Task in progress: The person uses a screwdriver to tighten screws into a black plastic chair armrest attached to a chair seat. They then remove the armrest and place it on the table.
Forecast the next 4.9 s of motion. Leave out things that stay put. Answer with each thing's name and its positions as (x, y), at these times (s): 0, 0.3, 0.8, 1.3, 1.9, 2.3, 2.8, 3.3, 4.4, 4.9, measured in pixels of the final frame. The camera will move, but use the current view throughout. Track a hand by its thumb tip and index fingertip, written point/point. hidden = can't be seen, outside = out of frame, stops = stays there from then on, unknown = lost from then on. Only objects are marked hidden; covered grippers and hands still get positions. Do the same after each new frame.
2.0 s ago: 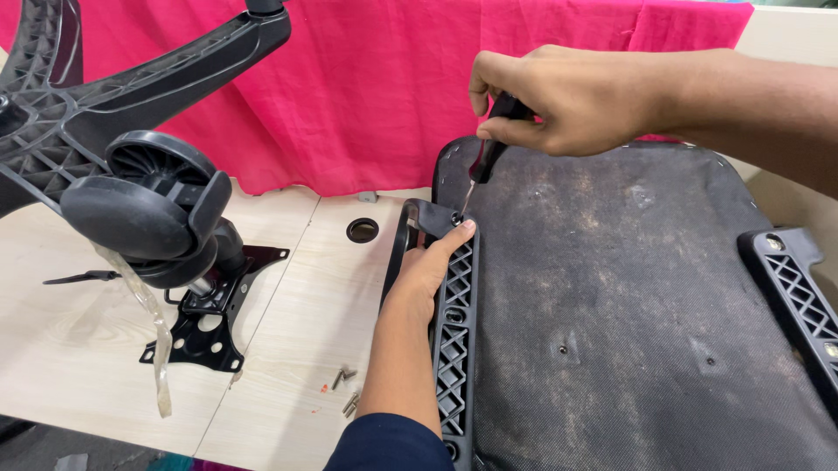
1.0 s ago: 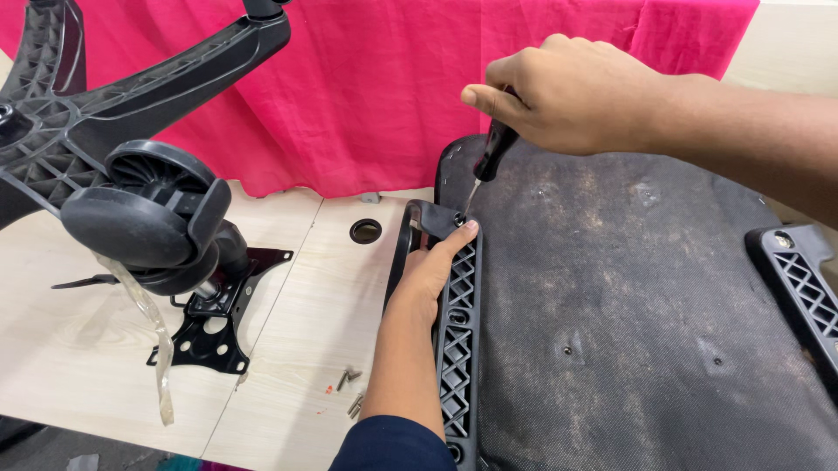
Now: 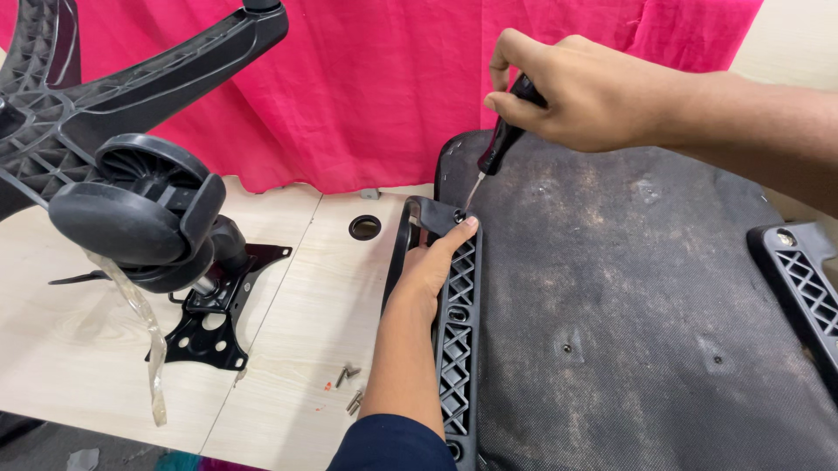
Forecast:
black-handled screwdriver: (500, 141) (488, 145) (486, 142) (492, 141) (489, 142) (494, 145) (488, 145) (480, 146) (491, 147) (488, 145)
left hand: (477, 225)/(453, 234) (479, 226)/(456, 237) (476, 225)/(458, 250) (472, 225)/(461, 246) (472, 230)/(464, 247) (474, 230)/(467, 245) (473, 229)/(468, 246) (470, 231)/(465, 248) (474, 227)/(468, 244) (473, 228)/(461, 244)
right hand: (495, 106)/(507, 81) (467, 120)/(469, 71) (476, 107)/(487, 79) (476, 99)/(494, 80) (491, 117)/(490, 85) (477, 98)/(497, 89) (470, 94)/(501, 107) (479, 119)/(475, 84) (479, 112)/(494, 92) (476, 105)/(500, 99)

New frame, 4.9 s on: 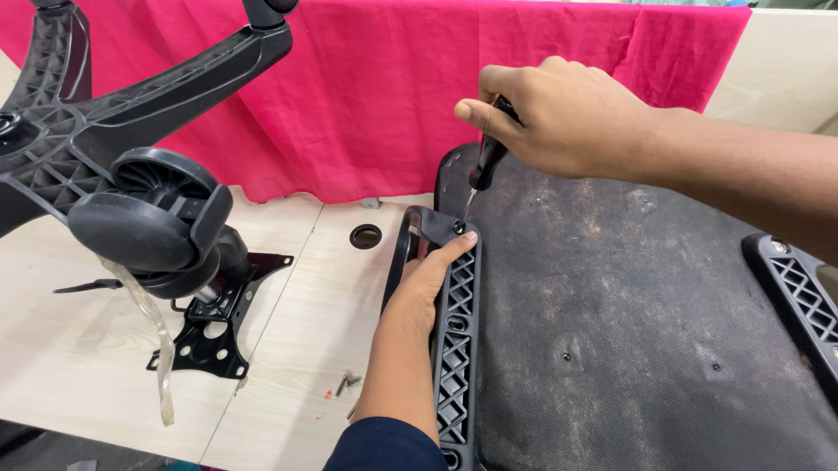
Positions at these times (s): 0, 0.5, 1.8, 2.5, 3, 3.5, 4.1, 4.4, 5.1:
left hand: (474, 237)/(463, 252) (472, 237)/(462, 244) (473, 236)/(464, 246) (472, 236)/(459, 243) (470, 237)/(458, 241) (471, 237)/(455, 237) (472, 239)/(457, 240) (470, 238)/(455, 238) (471, 241)/(463, 248)
right hand: (476, 117)/(500, 111) (485, 116)/(500, 103) (457, 126)/(470, 97) (479, 120)/(491, 106) (498, 137)/(502, 107) (478, 129)/(496, 116) (495, 152)/(496, 134) (461, 116)/(486, 143) (487, 161)/(514, 163)

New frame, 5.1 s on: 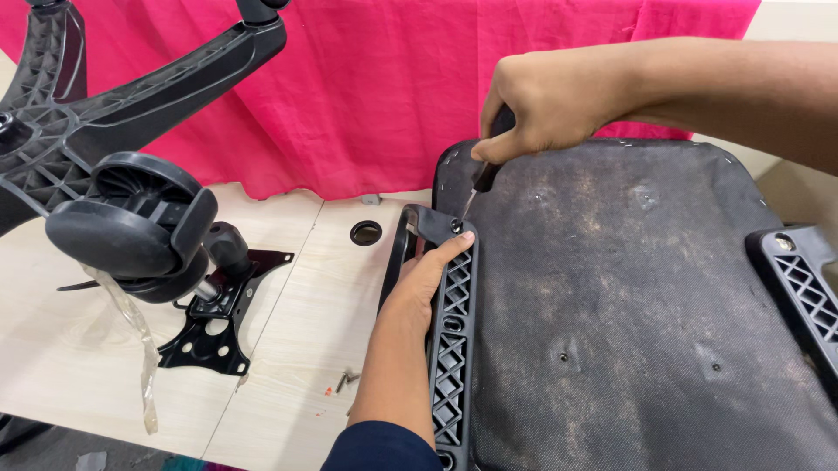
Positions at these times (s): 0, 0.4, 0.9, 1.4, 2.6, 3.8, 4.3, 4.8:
black-handled screwdriver: (491, 160) (496, 156) (499, 165) (487, 158) (481, 179) (477, 197) (482, 198) (488, 204)
left hand: (471, 237)/(463, 245) (471, 237)/(459, 242) (472, 235)/(454, 242) (469, 239)/(443, 241) (470, 235)/(457, 240) (468, 236)/(456, 240) (469, 236)/(453, 239) (469, 239)/(440, 236)
right hand: (485, 157)/(513, 159) (505, 175)/(479, 164) (485, 166)/(532, 158) (485, 178)/(518, 144) (494, 191)/(527, 145) (487, 196)/(521, 183) (499, 192)/(535, 181) (498, 200)/(545, 193)

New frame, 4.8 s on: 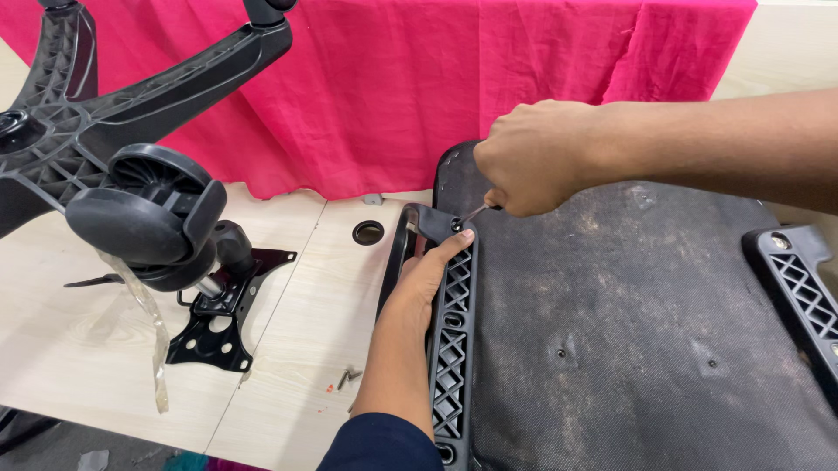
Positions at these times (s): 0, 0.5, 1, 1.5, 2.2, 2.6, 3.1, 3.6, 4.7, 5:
black-handled screwdriver: (491, 200) (488, 194) (471, 204) (482, 186) (477, 182) (478, 183) (496, 177) (495, 164) (492, 141) (490, 143)
left hand: (471, 236)/(442, 232) (474, 234)/(445, 225) (475, 236)/(440, 231) (470, 235)/(437, 227) (471, 235)/(441, 227) (471, 235)/(440, 227) (456, 220)/(457, 242) (473, 229)/(457, 245) (474, 223)/(469, 243) (474, 224)/(462, 244)
right hand: (501, 197)/(548, 191) (495, 205)/(540, 172) (503, 171)/(507, 154) (521, 169)/(542, 159) (484, 189)/(498, 174) (495, 194)/(498, 163) (504, 172)/(488, 175) (487, 158)/(476, 117) (482, 140)/(490, 98) (467, 114)/(475, 81)

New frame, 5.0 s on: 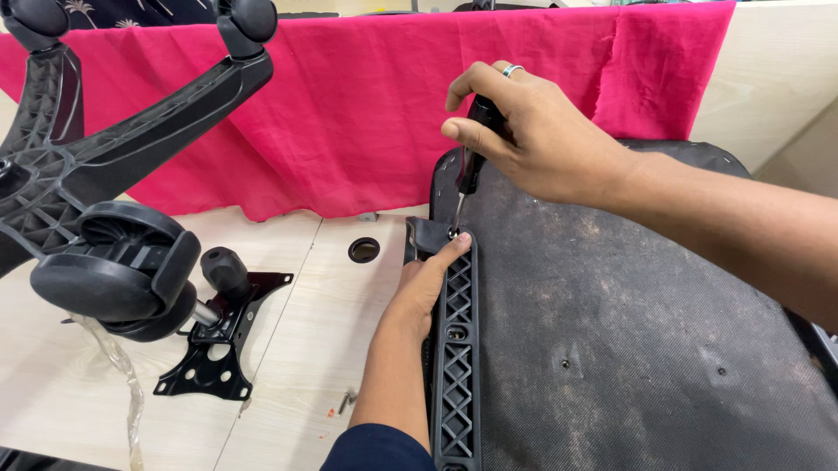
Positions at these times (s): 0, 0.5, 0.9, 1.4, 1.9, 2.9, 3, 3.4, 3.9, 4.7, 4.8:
black-handled screwdriver: (473, 160) (463, 158) (462, 160) (471, 157) (468, 159) (471, 164) (468, 163) (457, 169) (466, 165) stops
right hand: (447, 133)/(453, 101) (454, 140)/(448, 94) (463, 128)/(446, 91) (465, 136)/(461, 85) (457, 132)/(455, 93) (474, 126)/(462, 87) (476, 126)/(463, 74) (467, 147)/(441, 106) (477, 131)/(456, 95) (470, 136)/(452, 85) (473, 138)/(455, 100)

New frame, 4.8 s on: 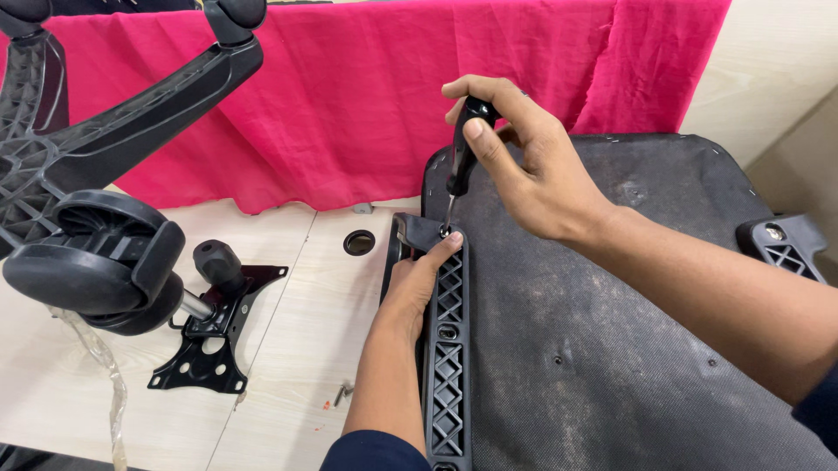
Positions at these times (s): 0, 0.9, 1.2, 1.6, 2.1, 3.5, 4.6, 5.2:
black-handled screwdriver: (462, 160) (461, 156) (465, 156) (468, 155) (457, 152) (443, 158) (457, 155) (453, 156)
right hand: (466, 129)/(447, 89) (455, 115)/(429, 68) (466, 123)/(453, 49) (463, 116)/(444, 70) (461, 117)/(440, 62) (439, 122)/(410, 85) (444, 125)/(442, 89) (442, 111)/(424, 86)

